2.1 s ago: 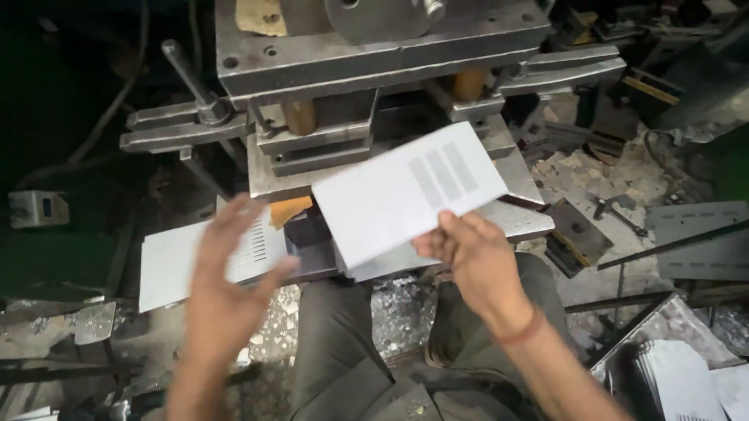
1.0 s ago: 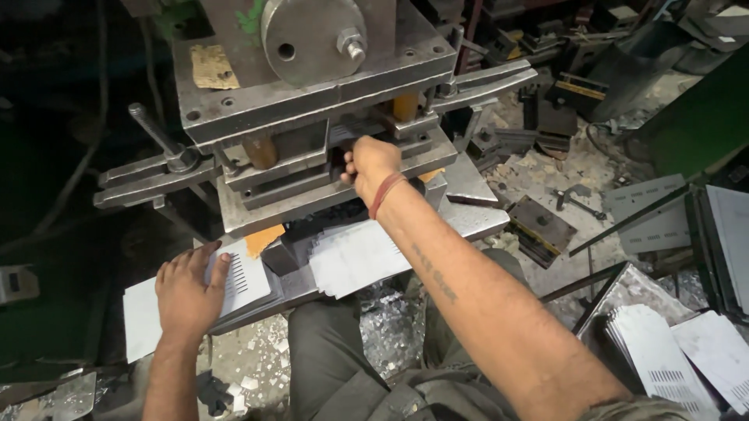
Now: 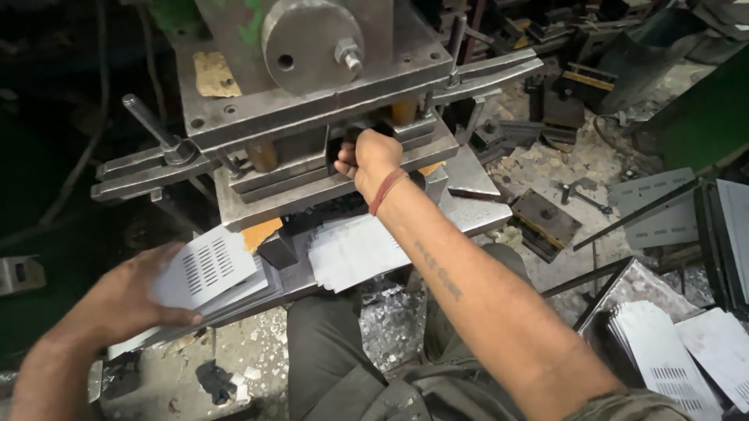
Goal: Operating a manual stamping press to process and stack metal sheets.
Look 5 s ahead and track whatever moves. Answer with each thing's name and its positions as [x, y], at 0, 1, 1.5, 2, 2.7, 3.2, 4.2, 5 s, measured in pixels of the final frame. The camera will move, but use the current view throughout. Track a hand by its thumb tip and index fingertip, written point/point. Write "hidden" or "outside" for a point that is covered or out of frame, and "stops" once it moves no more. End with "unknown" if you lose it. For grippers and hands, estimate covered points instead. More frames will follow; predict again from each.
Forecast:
slotted metal sheet: [349, 130] [356, 254] [356, 254] [356, 254] [356, 254] [356, 254] hidden hidden
slotted metal sheet: [193, 278] [344, 255] [361, 164] [352, 168] [350, 129] [347, 127] [354, 242] [358, 256]
slotted metal sheet: hidden [200, 290] [200, 290] [200, 290] [200, 290] [200, 290] [170, 301] [318, 284]
left hand: [195, 327]/[174, 248] [348, 312]/[307, 223] [229, 261]/[210, 239] [231, 252]/[219, 243] [228, 251]/[218, 245] [226, 251]/[212, 245] [186, 352]/[163, 265] [318, 339]/[279, 261]
right hand: [364, 139]/[351, 138] [378, 275]/[364, 271] [389, 185]/[387, 197] [379, 185]/[376, 198] [369, 139]/[360, 137] [360, 143]/[343, 146] [391, 254]/[382, 257] [362, 302]/[349, 299]

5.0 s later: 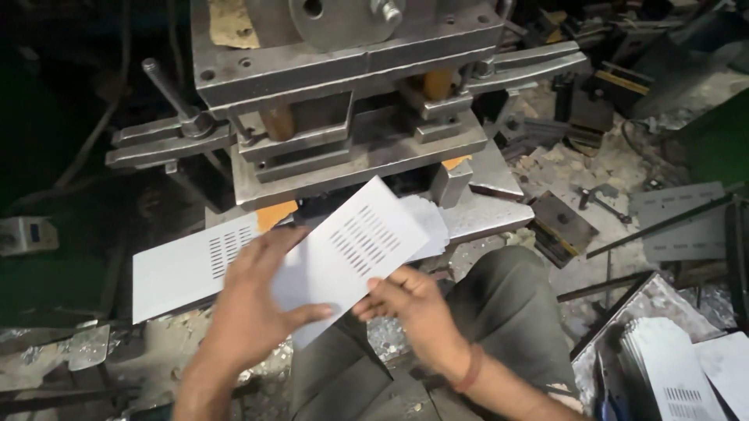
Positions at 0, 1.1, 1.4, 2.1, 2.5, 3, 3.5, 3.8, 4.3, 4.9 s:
slotted metal sheet: [339, 257] [372, 157] [395, 112] [380, 102] [385, 103] [380, 104] [380, 104] [374, 161] [377, 233] [377, 233]
slotted metal sheet: [193, 267] [193, 267] [193, 267] [193, 267] [193, 267] [230, 246] [200, 248] [143, 269] [67, 325] [254, 276]
left hand: [325, 315]/[295, 232] [239, 281]/[218, 214] [241, 280]/[220, 214] [239, 279]/[217, 214] [238, 279]/[216, 215] [221, 301]/[217, 214] [208, 300]/[191, 209] [195, 316]/[153, 233] [236, 327]/[193, 234] [312, 290]/[279, 205]
right hand: [374, 284]/[361, 279] [396, 181]/[382, 183] [396, 136]/[390, 135] [385, 121]/[370, 119] [386, 123]/[372, 122] [384, 125]/[369, 122] [389, 118]/[374, 112] [410, 179]/[403, 183] [417, 249]/[411, 259] [382, 259]/[370, 255]

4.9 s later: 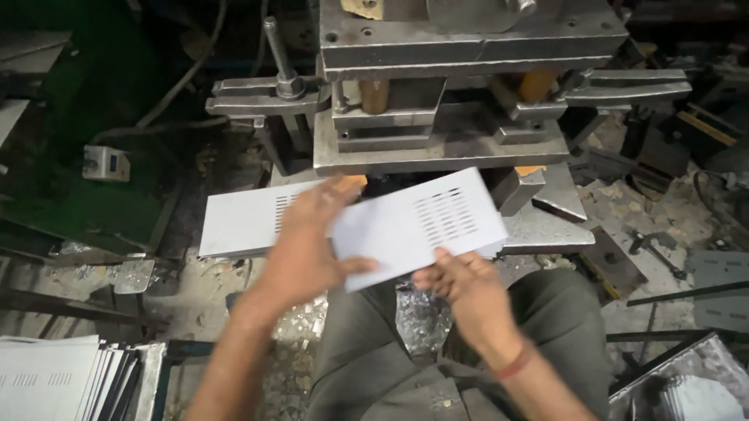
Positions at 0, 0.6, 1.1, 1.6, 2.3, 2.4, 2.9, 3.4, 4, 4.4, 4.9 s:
slotted metal sheet: [415, 228] [472, 110] [478, 93] [477, 94] [477, 101] [484, 97] [475, 234] stops
slotted metal sheet: [252, 220] [252, 220] [252, 220] [252, 220] [291, 206] [290, 207] [369, 224] [479, 187] [485, 100] [485, 96] [479, 104]
slotted metal sheet: hidden hidden hidden hidden hidden hidden [268, 214] [268, 214] [268, 214] [268, 214] [309, 208]
left hand: [374, 269]/[358, 181] [304, 200]/[283, 178] [306, 194]/[286, 174] [304, 214]/[279, 171] [261, 260]/[258, 179] [253, 262]/[246, 177] [317, 295]/[296, 199] [393, 257]/[362, 159] [299, 260]/[292, 178] [301, 261]/[290, 177] [267, 260]/[275, 177]
right hand: [443, 254]/[431, 248] [479, 131]/[464, 125] [476, 115]/[456, 117] [467, 120]/[451, 121] [474, 118]/[456, 115] [473, 120]/[458, 114] [462, 260]/[452, 272] [473, 223]/[463, 221] [482, 115]/[465, 119] [472, 115]/[450, 122] [465, 124]/[451, 116]

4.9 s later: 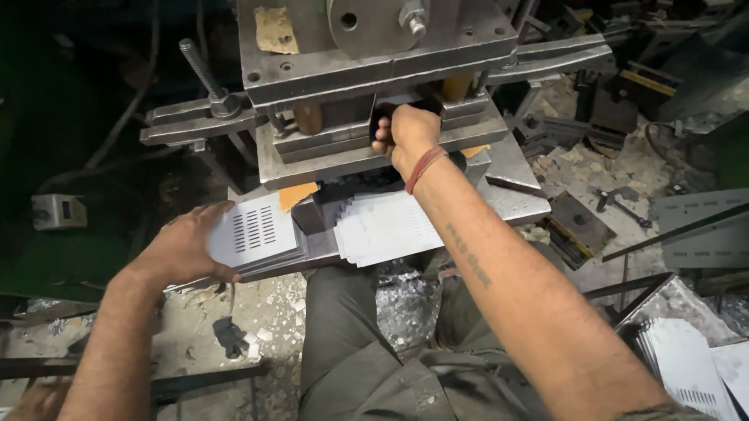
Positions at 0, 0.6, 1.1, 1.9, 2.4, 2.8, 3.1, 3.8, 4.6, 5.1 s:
slotted metal sheet: [398, 102] [404, 180] [406, 227] [406, 227] [406, 227] [406, 227] [406, 227] [406, 227] [406, 227] hidden
slotted metal sheet: [236, 236] [232, 230] [328, 257] [417, 170] [418, 114] [421, 89] [418, 89] [413, 88] [406, 87] [396, 233]
left hand: [231, 289]/[226, 203] [221, 288]/[209, 203] [319, 327]/[288, 232] [262, 225]/[242, 200] [260, 224]/[241, 201] [258, 227]/[236, 202] [259, 226]/[237, 201] [258, 225]/[236, 200] [232, 287]/[222, 202] [250, 310]/[220, 226]
right hand: [403, 120]/[388, 114] [438, 204]/[429, 212] [377, 307]/[365, 290] [421, 185]/[419, 202] [415, 125]/[403, 130] [413, 114]/[400, 109] [406, 113]/[391, 110] [408, 115]/[393, 113] [409, 109]/[396, 107] [435, 240]/[426, 245]

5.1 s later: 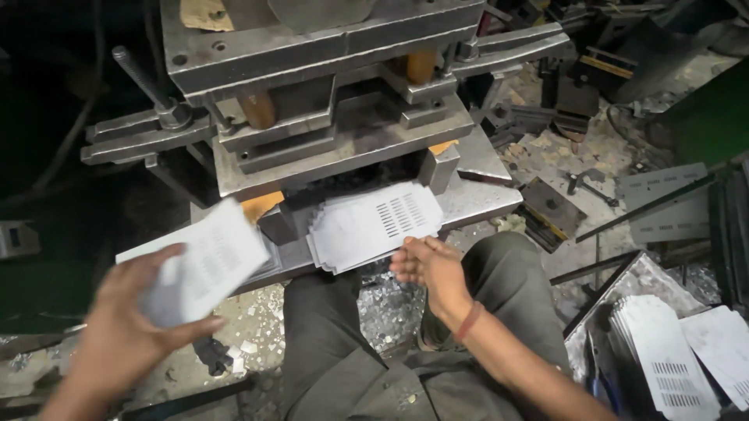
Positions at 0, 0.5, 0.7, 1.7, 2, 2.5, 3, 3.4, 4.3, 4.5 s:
slotted metal sheet: [201, 269] [343, 242] [371, 176] [367, 92] [366, 90] [361, 103] [364, 182] [363, 239] stops
slotted metal sheet: [146, 248] [146, 248] [146, 248] [146, 248] [146, 248] [198, 256] [164, 254] [325, 246] [371, 90] [369, 90]
left hand: [222, 331]/[185, 246] [344, 308]/[303, 223] [243, 271]/[211, 212] [247, 288]/[207, 220] [240, 295]/[205, 219] [188, 309]/[180, 222] [172, 321]/[139, 231] [326, 308]/[298, 214] [233, 299]/[207, 219] [234, 303]/[208, 218]
right hand: [411, 241]/[403, 247] [370, 271]/[357, 267] [406, 192]/[392, 188] [377, 116]/[364, 114] [373, 119]/[360, 116] [374, 118]/[361, 115] [408, 204]/[402, 211] [366, 288]/[359, 286] [380, 116]/[367, 111] [375, 116]/[360, 116]

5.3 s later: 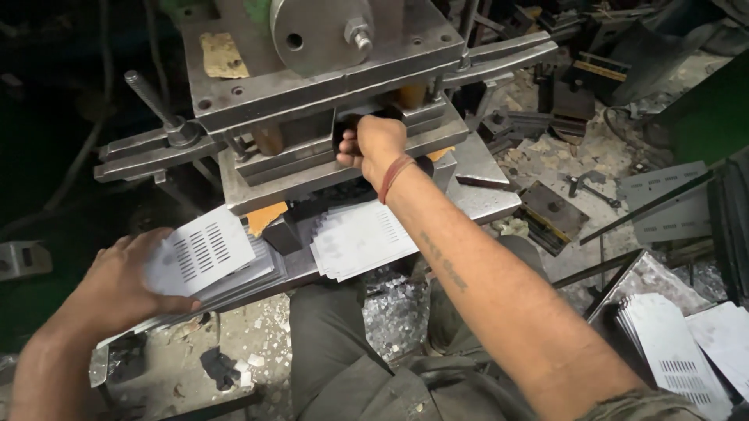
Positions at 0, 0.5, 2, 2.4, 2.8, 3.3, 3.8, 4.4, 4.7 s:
slotted metal sheet: [360, 111] [357, 196] [357, 247] [357, 247] [357, 247] [357, 247] hidden hidden hidden
slotted metal sheet: [190, 260] [214, 306] [359, 104] [362, 104] [360, 111] [361, 183] [367, 240] stops
slotted metal sheet: hidden [194, 268] [194, 268] [194, 268] [200, 266] [161, 304] [338, 248] [358, 126] [359, 107]
left hand: [195, 316]/[164, 233] [227, 371]/[192, 278] [227, 255]/[200, 233] [228, 256]/[200, 231] [197, 323]/[190, 237] [171, 372]/[144, 281] [349, 302]/[319, 217] [229, 320]/[200, 242] [236, 310]/[202, 238]
right hand: [366, 131]/[351, 128] [401, 212]/[388, 217] [372, 123]/[365, 123] [367, 126]/[352, 131] [364, 129]/[350, 129] [399, 201]/[388, 201] [373, 290]/[362, 280] [381, 140]/[370, 143] [371, 122]/[360, 125]

